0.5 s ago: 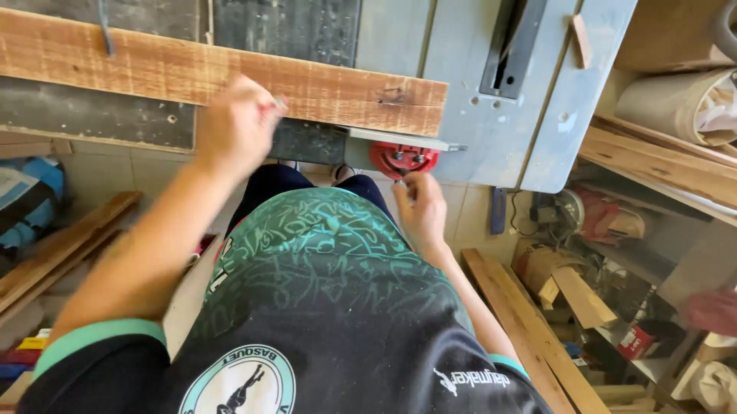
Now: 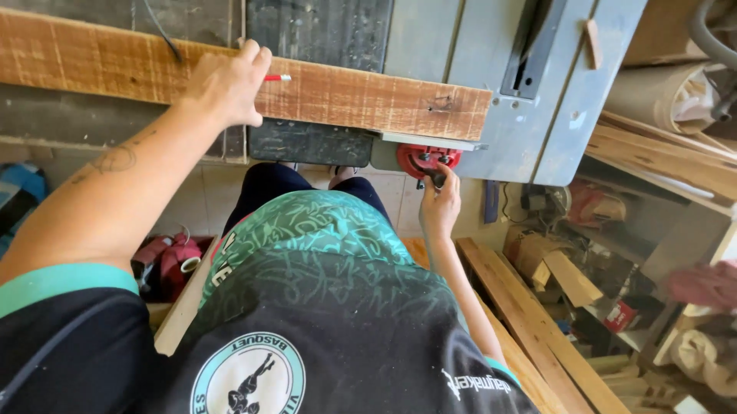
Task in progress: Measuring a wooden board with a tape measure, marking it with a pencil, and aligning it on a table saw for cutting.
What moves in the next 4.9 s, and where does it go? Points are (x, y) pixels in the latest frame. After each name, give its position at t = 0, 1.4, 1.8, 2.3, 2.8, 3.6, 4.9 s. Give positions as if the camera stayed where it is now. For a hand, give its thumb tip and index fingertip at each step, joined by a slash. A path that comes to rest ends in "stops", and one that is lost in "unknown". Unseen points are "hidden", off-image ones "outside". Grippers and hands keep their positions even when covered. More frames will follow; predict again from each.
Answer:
long wooden board: (253, 84) (359, 102) (362, 101) (371, 101) (379, 99) (385, 74) (382, 69)
red pencil: (272, 78) outside outside stops
red miter gauge: (428, 158) (428, 160) (428, 158) (424, 157) (427, 152) (434, 130) (434, 127)
left hand: (265, 125)/(263, 53) (340, 3)/outside (348, 143)/(395, 69) (332, 133)/(395, 75) (325, 126)/(381, 67) (335, 97)/(391, 40) (410, 119)/(448, 69)
right hand: (430, 177)/(439, 164) (415, 176)/(435, 163) (415, 176)/(435, 162) (407, 175)/(432, 161) (411, 170)/(437, 156) (418, 148)/(441, 136) (416, 146)/(441, 130)

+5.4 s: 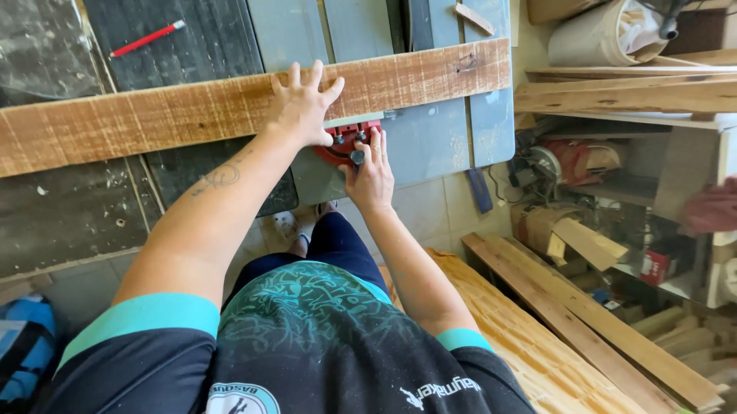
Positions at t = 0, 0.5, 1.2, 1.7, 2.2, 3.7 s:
long wooden board: (265, 103) (258, 97) (260, 90) (263, 83) (265, 71) (269, 50)
red miter gauge: (348, 139) (347, 136) (345, 131) (346, 126) (344, 115) (338, 84)
left hand: (332, 142)/(341, 79) (332, 139)/(340, 73) (331, 133)/(338, 65) (331, 127)/(338, 58) (328, 115)/(335, 47) (320, 81)/(313, 43)
right hand: (343, 164)/(355, 145) (342, 161)/(355, 141) (341, 154)/(356, 136) (341, 149)/(355, 131) (339, 139)/(353, 120) (335, 113)/(351, 85)

